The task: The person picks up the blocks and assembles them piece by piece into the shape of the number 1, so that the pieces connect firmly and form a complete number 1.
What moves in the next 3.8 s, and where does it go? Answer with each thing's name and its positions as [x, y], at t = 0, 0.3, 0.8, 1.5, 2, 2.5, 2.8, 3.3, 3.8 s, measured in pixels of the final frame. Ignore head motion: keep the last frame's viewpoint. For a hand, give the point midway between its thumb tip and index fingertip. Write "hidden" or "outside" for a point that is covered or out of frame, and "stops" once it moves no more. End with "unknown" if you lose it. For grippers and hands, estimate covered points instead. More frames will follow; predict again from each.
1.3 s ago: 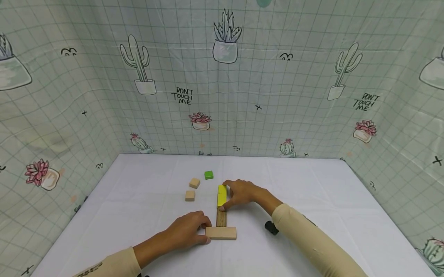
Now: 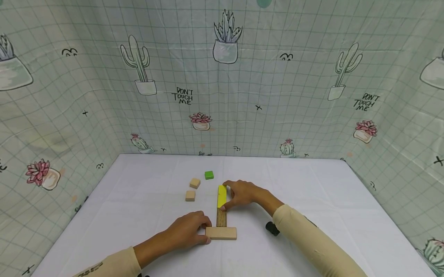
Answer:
right hand: [224, 195] [224, 196] [224, 195] [225, 192] [222, 184] [219, 177] [217, 176] stops

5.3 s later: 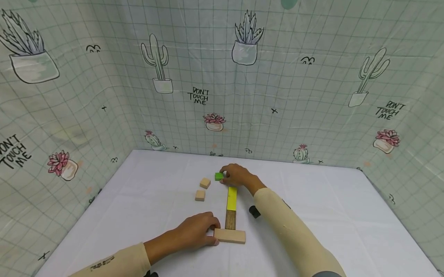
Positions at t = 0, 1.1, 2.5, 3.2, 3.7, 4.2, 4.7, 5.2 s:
small green block: [219, 176] [222, 177] [229, 179] [232, 179] [236, 180] [238, 181] stops
right hand: [222, 177] [226, 178] [232, 179] [235, 179] [239, 180] [241, 182] stops

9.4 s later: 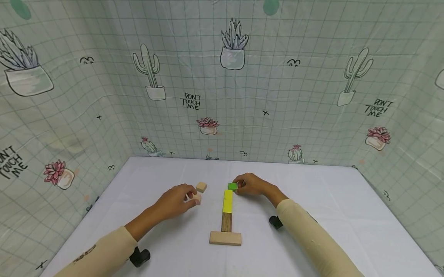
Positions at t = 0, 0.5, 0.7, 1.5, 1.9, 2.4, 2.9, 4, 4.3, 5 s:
small light wooden block: [201, 186] [201, 186] [201, 186] [202, 187] [201, 186] [202, 186] [203, 186] [203, 186] [205, 185] [212, 185]
left hand: [200, 199] [199, 190] [200, 188] [201, 186] [203, 188] [203, 188] [204, 189] [204, 188] [205, 187] [214, 187]

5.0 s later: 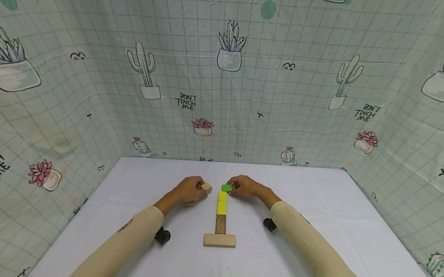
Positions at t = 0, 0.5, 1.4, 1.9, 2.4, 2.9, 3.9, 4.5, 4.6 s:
small light wooden block: [206, 187] [211, 186] [214, 187] [216, 187] stops
left hand: [209, 189] [213, 187] [216, 188] [218, 189] stops

